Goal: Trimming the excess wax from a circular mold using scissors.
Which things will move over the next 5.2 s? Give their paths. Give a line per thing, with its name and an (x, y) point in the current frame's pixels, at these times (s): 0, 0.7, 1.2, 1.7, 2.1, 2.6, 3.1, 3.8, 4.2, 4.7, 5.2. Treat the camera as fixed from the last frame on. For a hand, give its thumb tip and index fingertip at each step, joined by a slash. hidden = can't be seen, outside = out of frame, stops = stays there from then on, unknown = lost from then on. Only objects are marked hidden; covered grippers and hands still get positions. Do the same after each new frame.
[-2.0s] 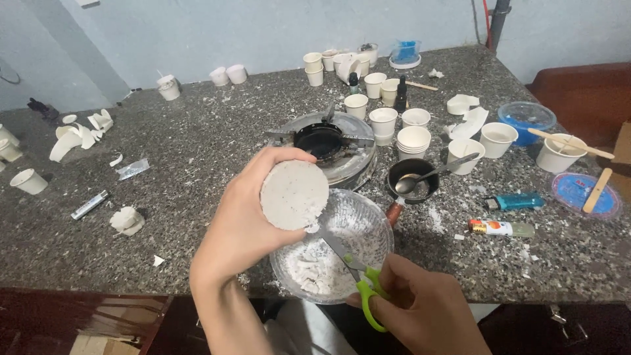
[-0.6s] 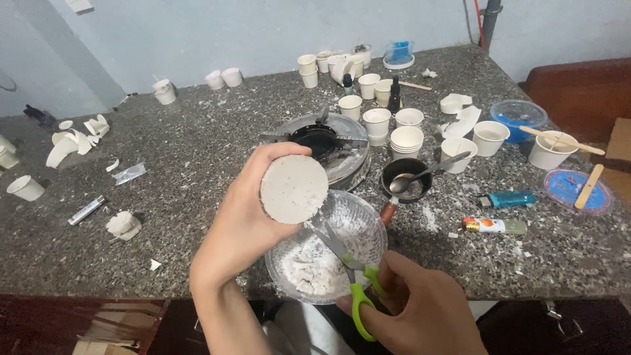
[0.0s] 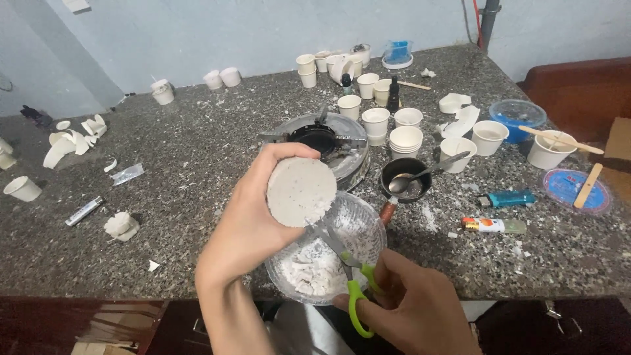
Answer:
round white wax block: (302, 191) (281, 189) (287, 193) (291, 192) (281, 189) (282, 190) (303, 186) (280, 188) (290, 186) (302, 186) (284, 184)
left hand: (318, 219)/(314, 157) (294, 220)/(287, 153) (304, 224)/(299, 159) (307, 221)/(304, 160) (300, 217)/(292, 156) (300, 219)/(293, 155) (315, 216)/(313, 152) (292, 218)/(290, 153) (303, 219)/(299, 151) (310, 217)/(310, 153) (298, 217)/(292, 150)
right hand: (345, 300)/(391, 299) (360, 295)/(393, 301) (333, 301)/(382, 299) (353, 302)/(388, 300) (355, 298)/(388, 305) (342, 300)/(391, 299) (337, 297)/(388, 299) (356, 297)/(382, 301) (347, 301)/(392, 298) (334, 295)/(385, 297) (354, 293)/(387, 297)

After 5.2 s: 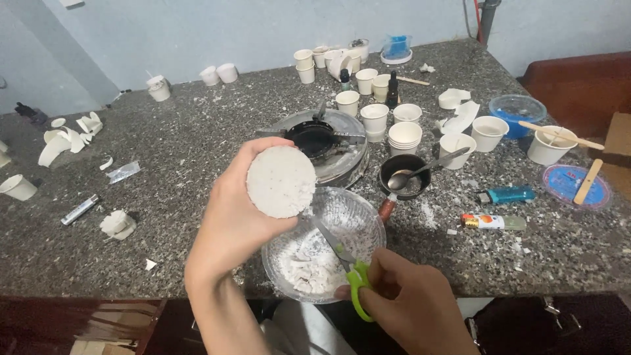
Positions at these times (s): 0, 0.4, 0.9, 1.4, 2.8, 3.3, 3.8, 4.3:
round white wax block: (281, 181) (276, 182) (296, 185) (278, 185) (282, 184) (281, 185) (301, 187) (291, 186)
left hand: (295, 215)/(289, 147) (290, 217)/(285, 147) (312, 218)/(305, 152) (292, 219)/(287, 152) (294, 219)/(290, 151) (291, 219)/(287, 150) (317, 218)/(310, 153) (305, 217)/(302, 152)
right hand: (353, 291)/(385, 295) (335, 290)/(384, 295) (331, 290)/(381, 291) (355, 290)/(382, 291) (358, 291)/(384, 292) (334, 289)/(388, 292) (328, 288)/(381, 290) (329, 288)/(376, 292)

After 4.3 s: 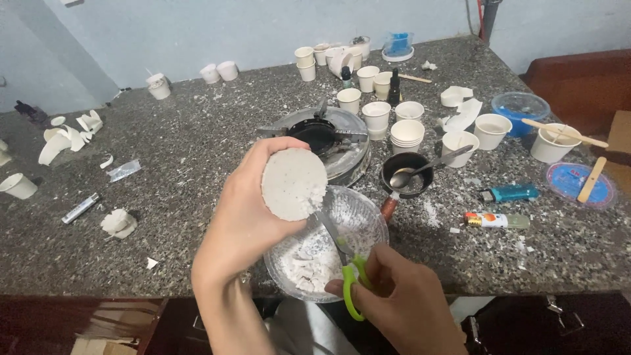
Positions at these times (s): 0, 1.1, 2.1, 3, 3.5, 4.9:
right hand: (331, 287)/(379, 291) (340, 287)/(388, 292) (333, 287)/(390, 292) (351, 283)/(395, 294) (333, 289)/(390, 293) (330, 295)/(383, 297)

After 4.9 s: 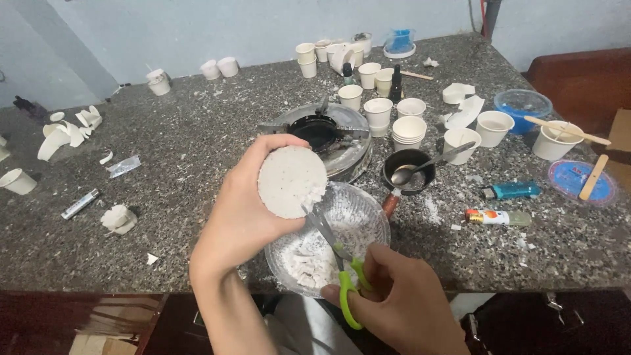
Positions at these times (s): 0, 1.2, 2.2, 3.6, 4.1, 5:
round white wax block: (292, 181) (287, 183) (285, 179) (280, 184) (289, 185) (278, 187)
right hand: (332, 290)/(385, 293) (338, 294)/(392, 291) (354, 283)/(388, 288) (355, 287)/(386, 294) (335, 294)/(386, 294) (348, 289)/(388, 294)

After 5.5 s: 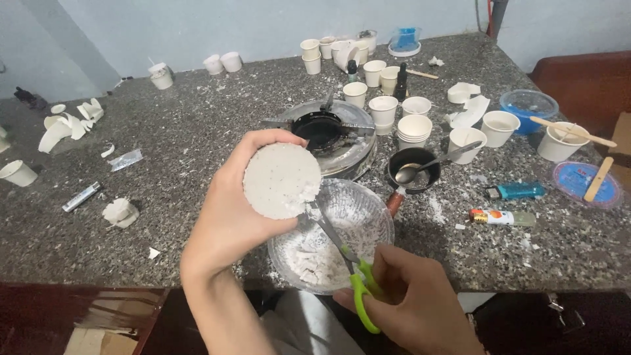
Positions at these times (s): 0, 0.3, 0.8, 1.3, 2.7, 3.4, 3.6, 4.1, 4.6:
round white wax block: (282, 180) (298, 182) (301, 185) (286, 186) (299, 187) (287, 173) (289, 177) (311, 192) (306, 192)
left hand: (296, 215)/(296, 144) (313, 216)/(313, 146) (315, 216)/(319, 150) (299, 219)/(304, 151) (318, 215)/(319, 148) (310, 204)/(298, 134) (297, 213)/(303, 131) (312, 220)/(330, 154) (315, 222)/(330, 158)
right hand: (340, 294)/(393, 294) (331, 292)/(384, 295) (339, 293)/(392, 295) (360, 287)/(396, 293) (365, 286)/(403, 292) (341, 290)/(386, 294) (337, 293)/(395, 291) (347, 294)/(402, 290) (358, 291)/(408, 293)

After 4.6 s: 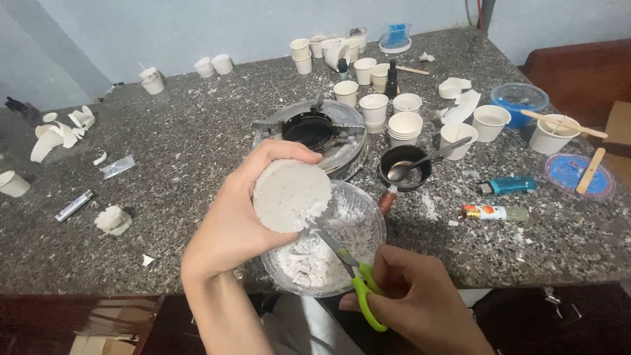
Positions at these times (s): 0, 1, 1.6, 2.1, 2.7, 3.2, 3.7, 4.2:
round white wax block: (292, 195) (280, 183) (302, 190) (279, 179) (270, 173) (261, 171) (267, 176) (288, 192)
green-handled scissors: (355, 267) (339, 264) (358, 264) (335, 258) (335, 250) (327, 253) (338, 266) (343, 269)
left hand: (303, 226)/(315, 161) (294, 214)/(293, 147) (306, 220)/(325, 160) (292, 207)/(294, 144) (295, 198)/(279, 137) (286, 198)/(262, 128) (280, 211)/(277, 133) (299, 227)/(306, 152)
right hand: (351, 292)/(400, 292) (326, 294)/(377, 295) (355, 286)/(398, 292) (321, 282)/(362, 293) (337, 261)/(365, 288) (332, 260)/(353, 282) (322, 289)/(376, 294) (328, 298)/(389, 298)

